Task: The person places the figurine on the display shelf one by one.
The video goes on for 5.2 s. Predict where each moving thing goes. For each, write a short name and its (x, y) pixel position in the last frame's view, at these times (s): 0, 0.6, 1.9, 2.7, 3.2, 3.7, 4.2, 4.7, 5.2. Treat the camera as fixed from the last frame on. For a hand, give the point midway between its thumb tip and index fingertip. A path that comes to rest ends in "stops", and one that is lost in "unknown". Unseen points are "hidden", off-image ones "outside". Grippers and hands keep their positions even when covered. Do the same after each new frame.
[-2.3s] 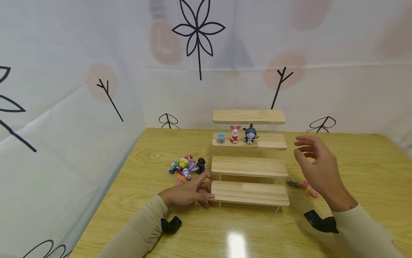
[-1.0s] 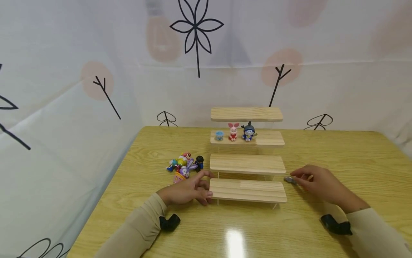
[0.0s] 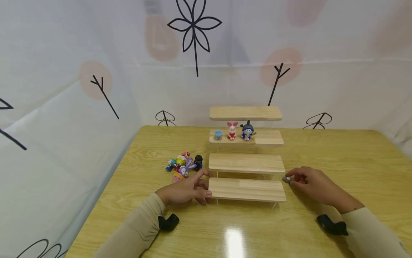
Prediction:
small gray figurine: (287, 179) (287, 180) (281, 145) (264, 133) stops
right hand: (294, 181) (292, 181) (287, 146) (270, 134) (270, 134) (271, 132) (291, 140) (293, 159) (301, 176)

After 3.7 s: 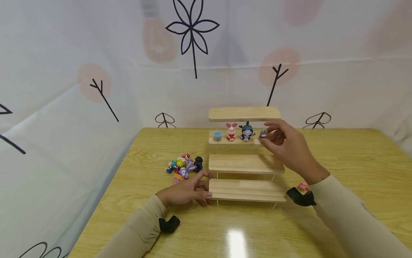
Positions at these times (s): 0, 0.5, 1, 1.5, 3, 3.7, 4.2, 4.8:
small bright pink figurine: (302, 187) (302, 187) (302, 187) (302, 187) (301, 184) (299, 178) (297, 173) (291, 153)
right hand: (270, 133) (290, 140) (292, 159) (301, 176) (305, 186) (303, 181) (302, 175) (297, 155)

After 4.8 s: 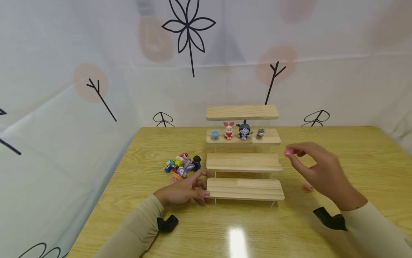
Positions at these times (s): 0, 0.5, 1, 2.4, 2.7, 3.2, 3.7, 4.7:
small bright pink figurine: (289, 152) (280, 138) (275, 134) stops
right hand: (295, 154) (287, 140) (281, 135) (304, 152) (308, 161) (311, 175) (312, 183) (306, 184)

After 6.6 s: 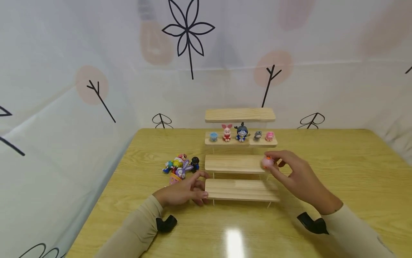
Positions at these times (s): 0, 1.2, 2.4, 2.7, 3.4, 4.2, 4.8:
left hand: (215, 187) (215, 186) (215, 186) (215, 186) (190, 151) (187, 156) (189, 158)
right hand: (273, 163) (275, 164) (285, 190) stops

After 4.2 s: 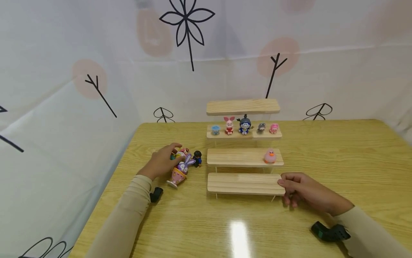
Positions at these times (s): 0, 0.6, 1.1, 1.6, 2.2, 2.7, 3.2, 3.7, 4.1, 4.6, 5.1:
pink bear sundae figurine: (182, 154) (181, 155) (181, 154) (183, 147) (182, 136) (190, 134) (212, 134) (237, 139) (247, 144) (250, 147) (252, 148)
left hand: (189, 151) (191, 153) (191, 153) (193, 146) (191, 135) (196, 131) (223, 131) (249, 136) (260, 143) (263, 146) (265, 146)

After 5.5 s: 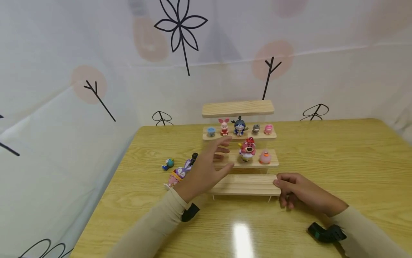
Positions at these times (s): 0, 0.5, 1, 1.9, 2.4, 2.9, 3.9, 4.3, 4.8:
black and navy figurine: (194, 158) (194, 158) (194, 158) (194, 158) (194, 158) (194, 161) (194, 161) (193, 157) (190, 148)
left hand: (240, 151) (209, 148) (203, 147) (202, 152) (203, 156) (202, 157) (202, 157) (199, 153) (196, 143)

